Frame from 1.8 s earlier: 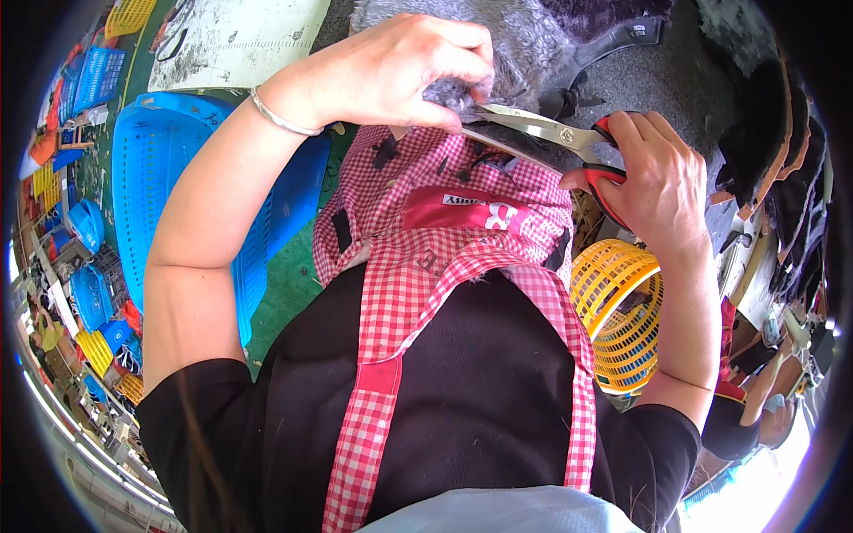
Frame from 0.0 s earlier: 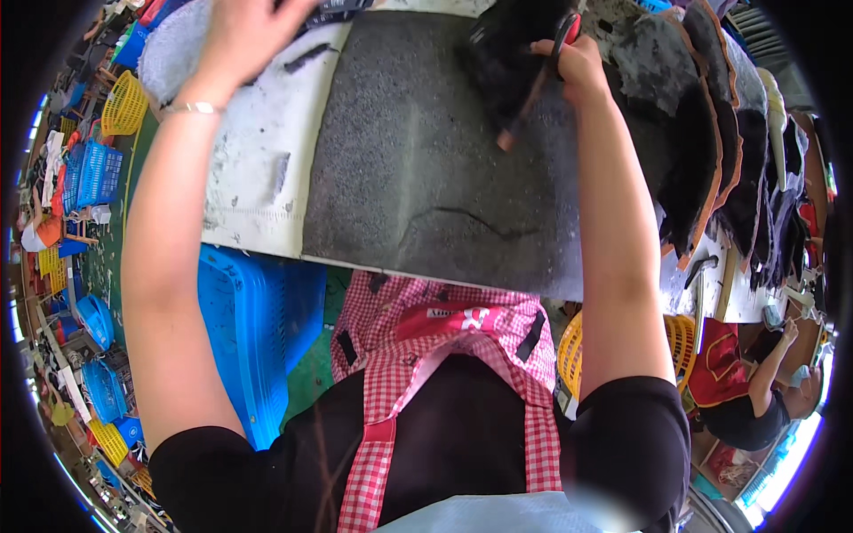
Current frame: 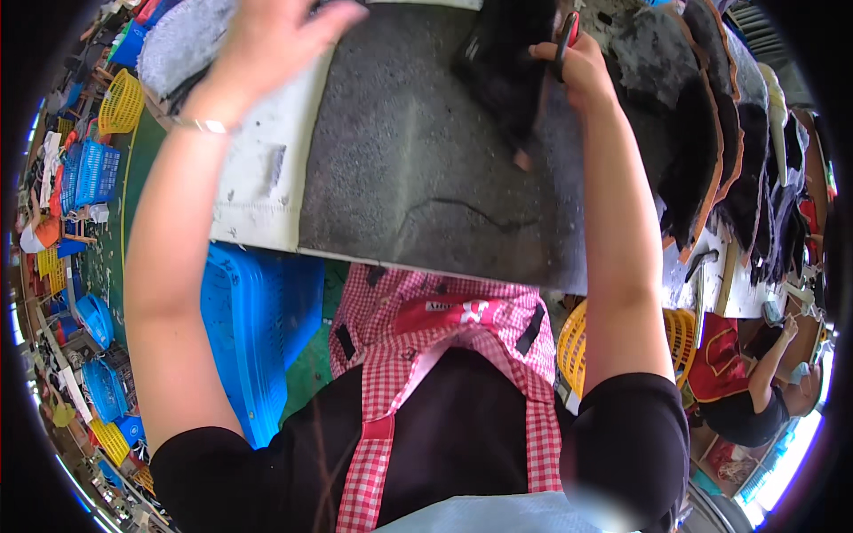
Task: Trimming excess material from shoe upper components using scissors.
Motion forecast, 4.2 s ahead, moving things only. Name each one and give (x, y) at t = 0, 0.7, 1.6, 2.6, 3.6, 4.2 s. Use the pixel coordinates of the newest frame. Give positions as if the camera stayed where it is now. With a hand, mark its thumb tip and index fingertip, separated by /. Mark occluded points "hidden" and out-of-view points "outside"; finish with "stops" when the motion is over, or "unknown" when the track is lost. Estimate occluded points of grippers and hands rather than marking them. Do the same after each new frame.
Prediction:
red and black handled scissors: (569, 29) (584, 337) (570, 337) (604, 300) (611, 275) (600, 261)
grey and black fur-lined boot upper: (510, 60) (481, 194) (483, 184) (495, 180) (499, 114) (497, 107)
left hand: (345, 22)/outside (555, 269)/(570, 236) (560, 258)/(558, 242) (546, 254)/(550, 241) (567, 270)/(562, 254) (570, 265)/(565, 248)
right hand: (535, 58)/(555, 51) (580, 367)/(563, 335) (566, 351)/(548, 345) (600, 327)/(627, 300) (617, 299)/(632, 270) (594, 282)/(622, 258)

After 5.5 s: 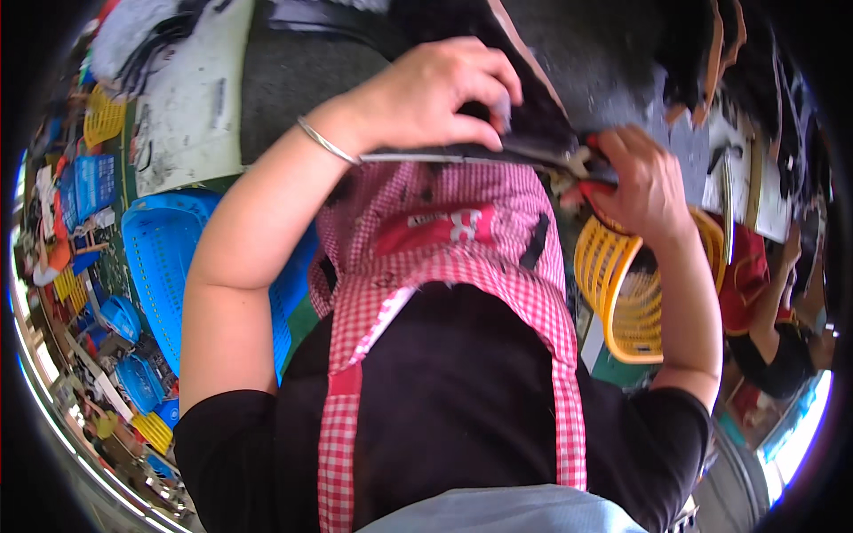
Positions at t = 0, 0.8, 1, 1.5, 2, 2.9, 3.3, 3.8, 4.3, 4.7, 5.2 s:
red and black handled scissors: (580, 163) (585, 179) (570, 177) (552, 165) (552, 167) (536, 157) (608, 186) (635, 162) (629, 160) (593, 139) (542, 115)
grey and black fur-lined boot upper: (440, 20) (459, 34) (459, 37) (472, 41) (473, 40) (470, 33) (458, 41) (404, 60) (392, 60) (389, 62) (372, 59)
left hand: (491, 141)/(490, 125) (503, 127)/(502, 112) (504, 130)/(503, 116) (463, 136)/(460, 118) (462, 134)/(458, 120) (464, 128)/(455, 117) (535, 150)/(540, 137) (574, 147)/(570, 149) (584, 138)/(585, 141) (599, 116)/(618, 114) (593, 64)/(620, 71)
right hand: (574, 192)/(604, 152) (564, 204)/(602, 157) (563, 191)/(590, 150) (554, 195)/(585, 154) (546, 200)/(589, 156) (546, 194)/(577, 156) (600, 223)/(639, 187) (650, 197)/(660, 162) (632, 197)/(652, 150) (609, 172)/(617, 125) (575, 138)/(595, 105)

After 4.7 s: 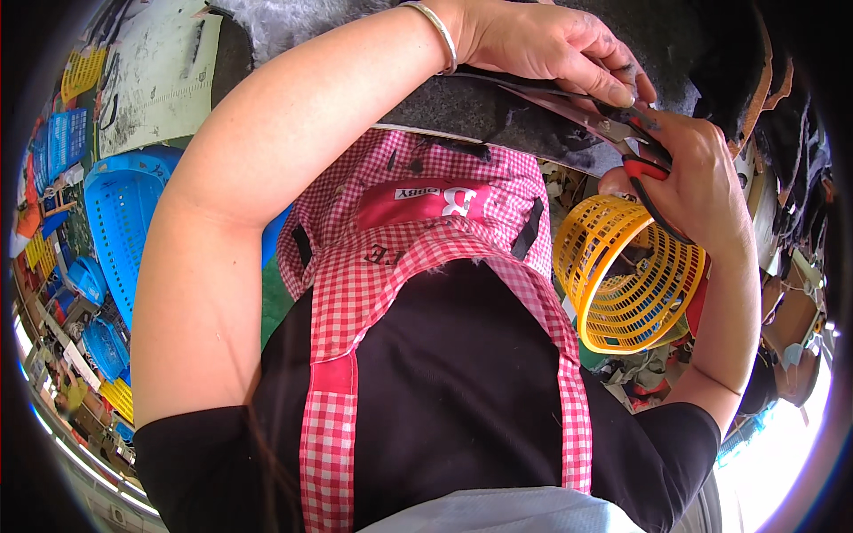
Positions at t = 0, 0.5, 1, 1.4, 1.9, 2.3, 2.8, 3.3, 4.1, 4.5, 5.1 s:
red and black handled scissors: (613, 131) (566, 97) (571, 103) (607, 127) (601, 124) (549, 101) (487, 76) (482, 79) (473, 53) (434, 50) (658, 73)
grey and black fur-lined boot upper: (393, 11) (372, 5) (512, 26) (504, 103) (523, 101) (510, 80) (483, 57) (474, 30) (467, 28) (458, 25) (505, 45)
long thin fur strip: hidden hidden hidden hidden hidden hidden hidden hidden (350, 32) (346, 12) (226, 44)
left hand: (634, 112)/(647, 112) (641, 57)/(662, 70) (450, 81)/(452, 63) (511, 110)/(505, 102) (528, 111)/(518, 106) (541, 68)/(539, 68) (546, 17)/(552, 18) (398, 43)/(384, 31) (377, 67)/(384, 55) (393, 32)/(392, 28) outside
right hand: (626, 169)/(641, 122) (598, 128)/(627, 98) (597, 140)/(620, 101) (636, 176)/(647, 136) (610, 170)/(637, 130) (561, 153)/(599, 105) (519, 108)/(547, 56) (509, 113)/(528, 63) (503, 90)/(515, 28) (460, 85)/(473, 29) (600, 111)/(634, 103)

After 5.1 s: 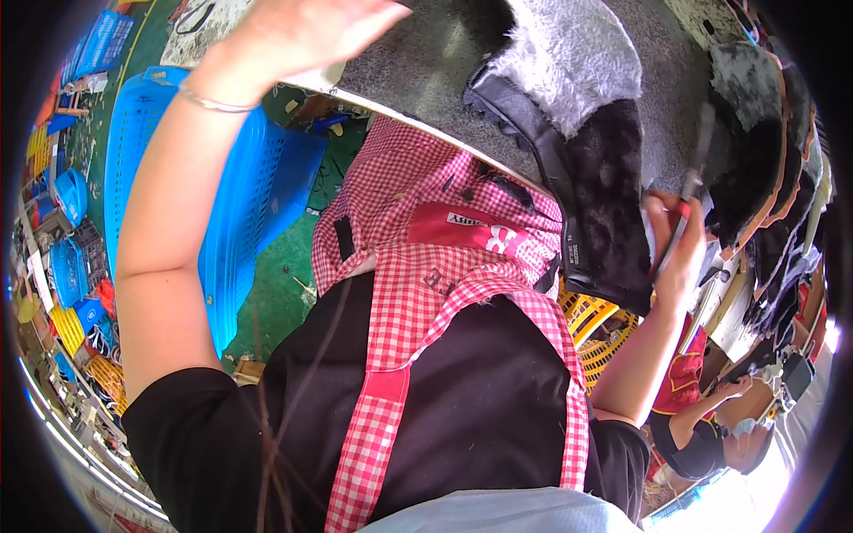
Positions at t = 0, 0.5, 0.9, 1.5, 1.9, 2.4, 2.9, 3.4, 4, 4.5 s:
red and black handled scissors: (690, 187) (709, 102) (614, 212) (593, 208) (592, 188) (584, 187) (577, 185) (578, 175) (570, 164) (570, 159)
grey and black fur-lined boot upper: (586, 127) (558, 60) (526, 55) (516, 60) (519, 43) (536, 53) (534, 62) stops
long thin fur strip: (382, 16) (288, 10) stops
left hand: outside (510, 143)/(540, 130) (531, 154)/(536, 127) (517, 190)/(512, 184) (521, 112)/(513, 121) (521, 133)/(537, 145) (518, 152)/(532, 164) (489, 147)/(507, 150) (474, 129)/(489, 139) (485, 136)/(505, 142)
right hand: (640, 202)/(664, 203) (717, 85)/(742, 57) (603, 241)/(636, 216) (589, 237)/(622, 218) (588, 221)/(624, 203) (582, 220)/(614, 201) (584, 219)/(611, 196) (587, 209)/(619, 185) (559, 197)/(602, 168) (556, 193)/(603, 162)

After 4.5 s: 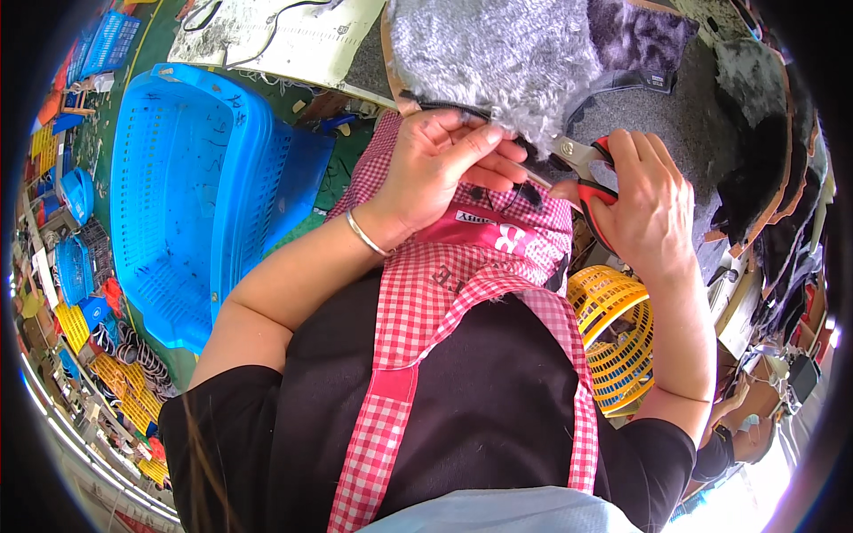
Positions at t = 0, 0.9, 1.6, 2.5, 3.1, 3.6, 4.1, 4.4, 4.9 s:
red and black handled scissors: (576, 153) (551, 154) (487, 223) (724, 222) (767, 185) (682, 174) (609, 310) (603, 311) (674, 290)
grey and black fur-lined boot upper: (533, 51) (533, 48) outside stops
grey and black fur-lined boot upper: (753, 140) (753, 140) (753, 140) (753, 140) (745, 152) (600, 95) (570, 97) (587, 110) (606, 141)
left hand: (490, 130)/(510, 136) (481, 119)/(487, 104) (436, 71)/(435, 84) unknown
right hand: (562, 188)/(610, 155) (556, 184)/(585, 146) (509, 241)/(535, 209) (692, 218)/(720, 239) (751, 196)/(768, 209) (658, 181)/(670, 174) (611, 351)/(579, 307) (609, 337)/(574, 325) (662, 318)/(700, 302)

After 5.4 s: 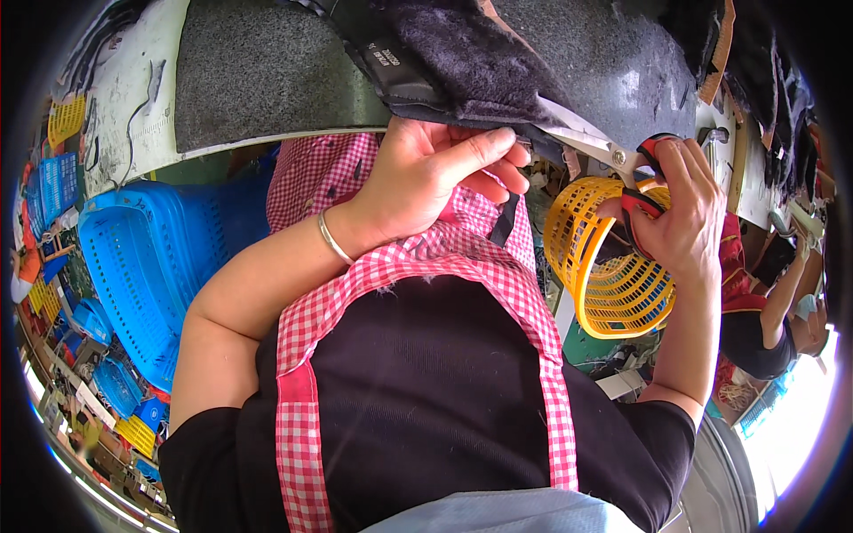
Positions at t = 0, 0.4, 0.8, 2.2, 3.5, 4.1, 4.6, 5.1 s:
red and black handled scissors: (622, 160) (591, 152) (566, 149) (566, 161) (592, 164) (592, 147) (543, 93) (534, 90)
grey and black fur-lined boot upper: (440, 47) (433, 47) (442, 48) (462, 48) (509, 35) (498, 18) (473, 59) (546, 44)
left hand: (501, 135)/(514, 135) (497, 143)/(509, 137) (498, 148)/(510, 141) (466, 158)/(480, 152) (518, 118)/(511, 104) (537, 109)/(525, 104) (565, 47)/(566, 62) (467, 35)/(457, 28)
right hand: (614, 202)/(653, 158) (587, 189)/(627, 147) (571, 186)/(603, 147) (577, 203)/(604, 156) (586, 213)/(628, 179) (588, 198)/(619, 151) (572, 126)/(606, 100) (555, 125)/(583, 90)

